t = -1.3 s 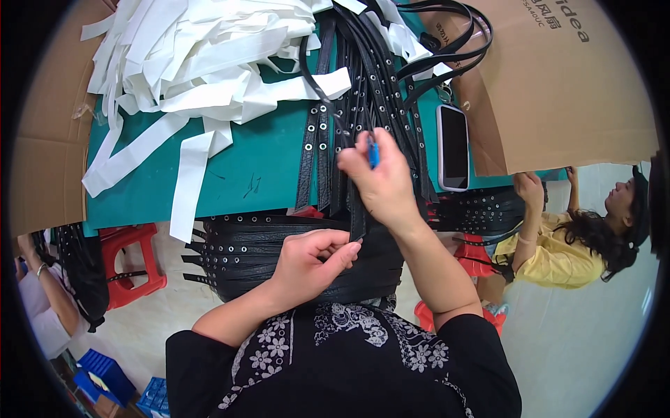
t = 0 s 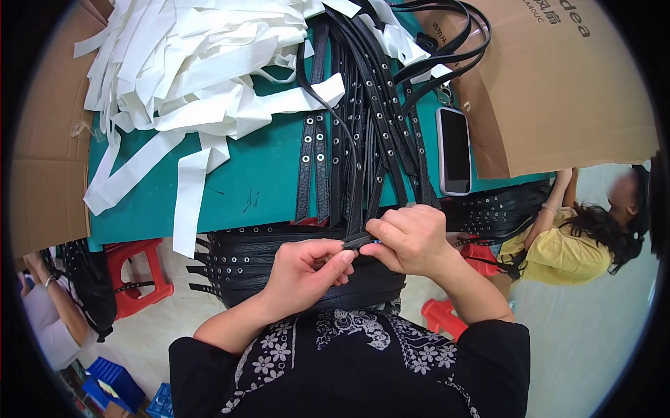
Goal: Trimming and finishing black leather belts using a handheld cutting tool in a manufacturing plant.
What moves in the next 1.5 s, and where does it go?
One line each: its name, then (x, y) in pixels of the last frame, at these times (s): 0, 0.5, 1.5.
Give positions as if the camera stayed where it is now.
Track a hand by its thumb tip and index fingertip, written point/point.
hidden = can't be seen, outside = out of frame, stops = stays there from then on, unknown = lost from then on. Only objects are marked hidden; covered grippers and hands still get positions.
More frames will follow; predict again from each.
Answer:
black leather belt with eyelets: (349, 138) (332, 129) (329, 140)
blue-handled thread snips: hidden (401, 219) (358, 139)
left hand: (349, 257)/(353, 261) (340, 259)/(346, 263) (282, 259)/(290, 260)
right hand: (361, 252)/(376, 231) (361, 242)/(381, 220) (339, 138)/(348, 133)

